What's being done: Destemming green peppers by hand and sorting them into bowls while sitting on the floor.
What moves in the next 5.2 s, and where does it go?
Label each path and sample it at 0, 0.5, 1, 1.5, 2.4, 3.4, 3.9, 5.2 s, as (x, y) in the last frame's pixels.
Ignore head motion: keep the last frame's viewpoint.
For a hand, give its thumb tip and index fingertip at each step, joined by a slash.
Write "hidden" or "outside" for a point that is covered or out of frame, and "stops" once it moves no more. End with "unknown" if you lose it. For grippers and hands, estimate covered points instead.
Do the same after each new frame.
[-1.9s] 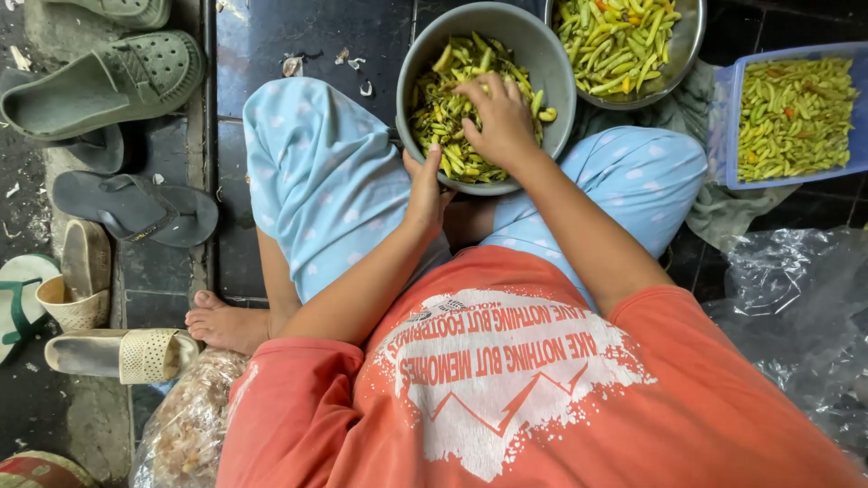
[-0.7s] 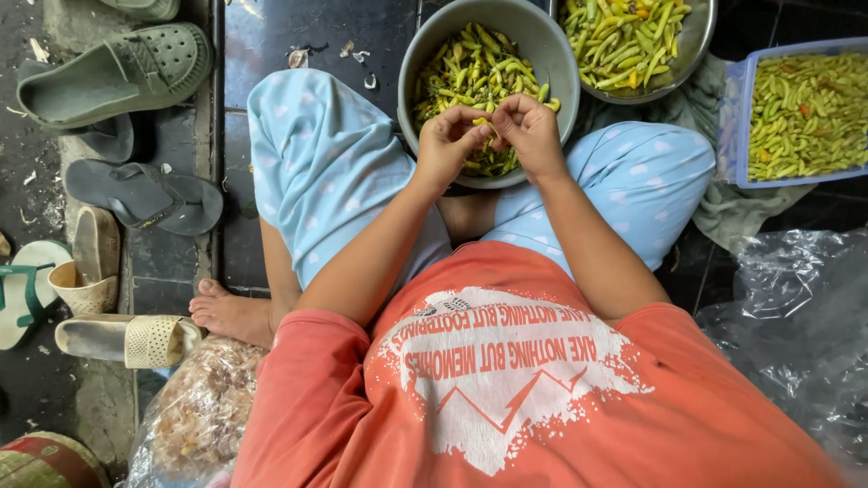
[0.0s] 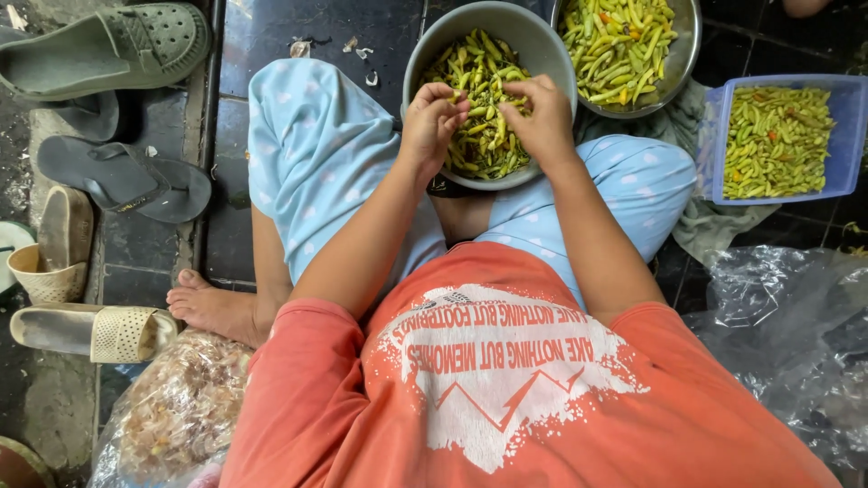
handful of green peppers: (449, 103) (474, 106) (457, 106) (471, 113) (461, 104) (436, 99) (450, 89) (424, 87)
left hand: (454, 109)/(448, 94) (483, 98)/(489, 92) (461, 93)/(476, 83) (491, 107)/(489, 102) (468, 102)/(474, 90) (443, 60)/(453, 56) (467, 78)/(465, 82) (433, 62)/(433, 54)
right hand: (500, 103)/(503, 82) (487, 84)/(490, 87) (508, 127)/(507, 115) (512, 105)/(513, 102) (510, 125)/(494, 112) (467, 111)/(465, 97) (470, 81)/(479, 89) (472, 75)/(469, 71)

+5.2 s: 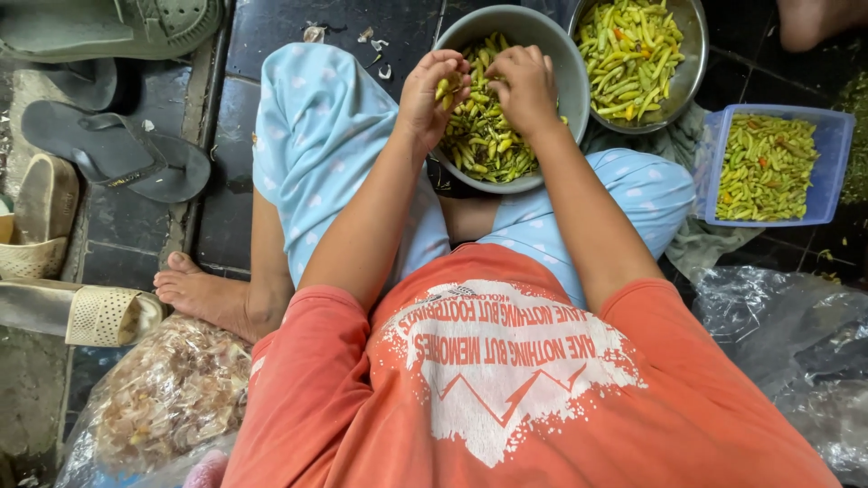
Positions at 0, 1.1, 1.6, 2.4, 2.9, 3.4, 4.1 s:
handful of green peppers: (445, 89) (461, 92) (462, 95) (480, 112) (469, 106) (491, 111) (492, 121)
left hand: (456, 65)/(457, 57) (476, 71)/(473, 79) (464, 74)/(464, 67) (497, 90)/(494, 95) (479, 79)/(480, 77) (500, 104)/(499, 94) (508, 115)/(508, 112)
right hand: (491, 81)/(489, 77) (495, 70)/(502, 91) (480, 102)/(484, 97) (535, 91)/(531, 112) (516, 112)/(517, 109) (510, 107)/(524, 113) (513, 113)/(517, 110)

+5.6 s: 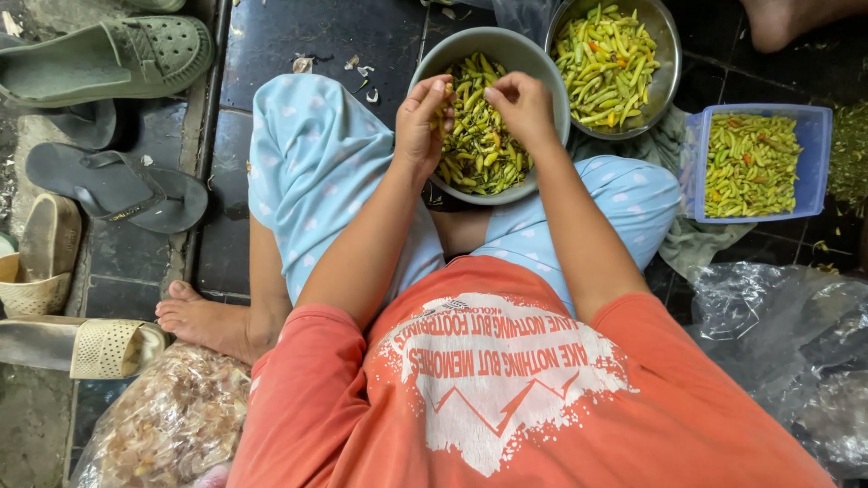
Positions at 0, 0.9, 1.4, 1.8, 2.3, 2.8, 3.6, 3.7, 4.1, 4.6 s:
handful of green peppers: (445, 106) (433, 102) (469, 133) (465, 124) (472, 125) (467, 126) (467, 131) (464, 131) (433, 112) (443, 119)
left hand: (444, 84)/(450, 79) (427, 76)/(433, 71) (478, 113)/(484, 110) (482, 109)/(483, 106) (486, 123)/(488, 115) (479, 117)/(484, 99) (481, 113)/(481, 116) (481, 114)/(477, 119) (431, 75)/(434, 75) (443, 81)/(452, 96)
right hand: (486, 91)/(490, 91) (486, 147)/(486, 130) (507, 114)/(509, 97) (488, 101)/(498, 97) (498, 106)/(502, 107) (519, 111)/(516, 97) (488, 115)/(493, 124) (484, 115)/(486, 120) (459, 162)/(459, 146) (507, 100)/(517, 97)

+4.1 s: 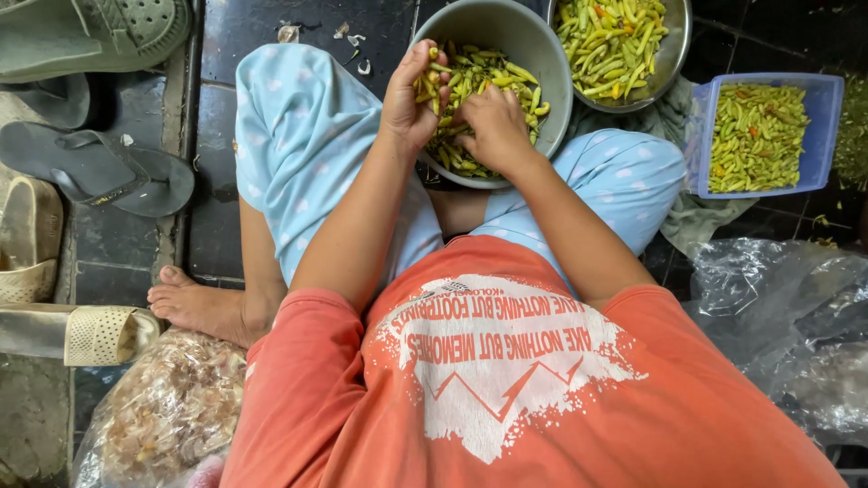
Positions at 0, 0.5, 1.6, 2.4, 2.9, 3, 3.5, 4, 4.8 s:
handful of green peppers: (430, 87) (441, 93) (446, 99) (452, 92) (443, 89) (443, 89) (464, 111) (471, 99) (493, 114)
left hand: (427, 45)/(431, 46) (441, 52)/(450, 68) (457, 75)/(460, 57) (460, 62)/(463, 58) (442, 48)/(446, 47) (439, 48)/(448, 37) (466, 74)/(475, 72) (487, 93)/(482, 87) (516, 120)/(530, 93)
right hand: (458, 140)/(458, 123) (510, 73)/(521, 69) (489, 85)/(490, 80) (500, 63)/(481, 49) (480, 107)/(484, 98) (492, 92)/(488, 81) (474, 84)/(478, 86) (499, 65)/(498, 64) (505, 89)/(488, 80)

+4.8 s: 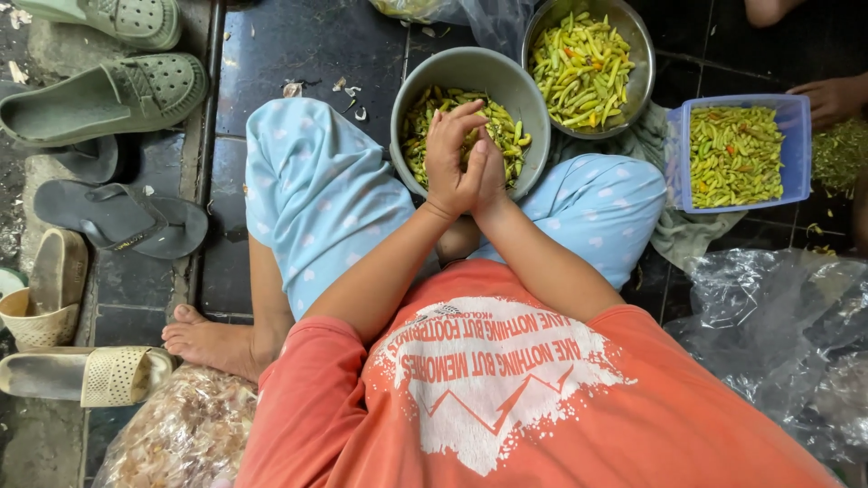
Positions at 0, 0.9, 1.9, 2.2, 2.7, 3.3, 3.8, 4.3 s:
handful of green peppers: (471, 146) (556, 72) hidden hidden hidden hidden hidden hidden
handful of green peppers: hidden hidden hidden hidden hidden (471, 126) (458, 130) (432, 108)
left hand: (488, 149)/(499, 125) (369, 104)/(382, 91) (376, 103)/(385, 93) (378, 102)/(386, 90) (395, 96)/(409, 91) (470, 133)/(474, 130) (465, 131)/(464, 132) (432, 105)/(440, 95)
right hand: (482, 124)/(465, 117) (535, 69)/(540, 48) (460, 140)/(446, 122) (473, 168)/(457, 146) (455, 137)/(452, 122) (469, 125)/(469, 115) (470, 114)/(472, 117) (474, 151)/(460, 149)

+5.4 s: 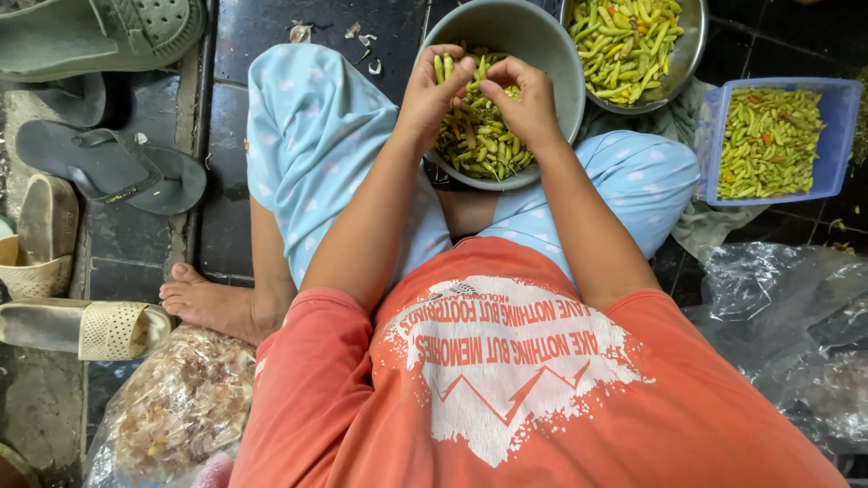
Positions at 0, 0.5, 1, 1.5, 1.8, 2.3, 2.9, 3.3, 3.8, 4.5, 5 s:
handful of green peppers: (446, 70) (449, 73) (427, 54) (473, 85) (447, 70) (455, 85) (459, 90) (471, 93) (464, 88) (475, 98) (459, 84)
left hand: (472, 61)/(461, 55) (467, 62)/(463, 68) (431, 41)/(430, 41) (498, 89)/(491, 82) (468, 53)/(465, 57) (475, 59)/(471, 65) (475, 61)/(482, 59) (499, 89)/(491, 76) (483, 69)/(484, 73) (499, 85)/(500, 85) (451, 37)/(469, 57)
right hand: (481, 82)/(486, 82) (480, 82)/(489, 83) (482, 89)/(486, 66) (496, 79)/(505, 95) (489, 99)/(484, 97) (486, 77)/(500, 74) (493, 140)/(503, 129) (495, 95)/(511, 100) (534, 98)/(533, 113) (508, 78)/(509, 75) (467, 161)/(476, 151)

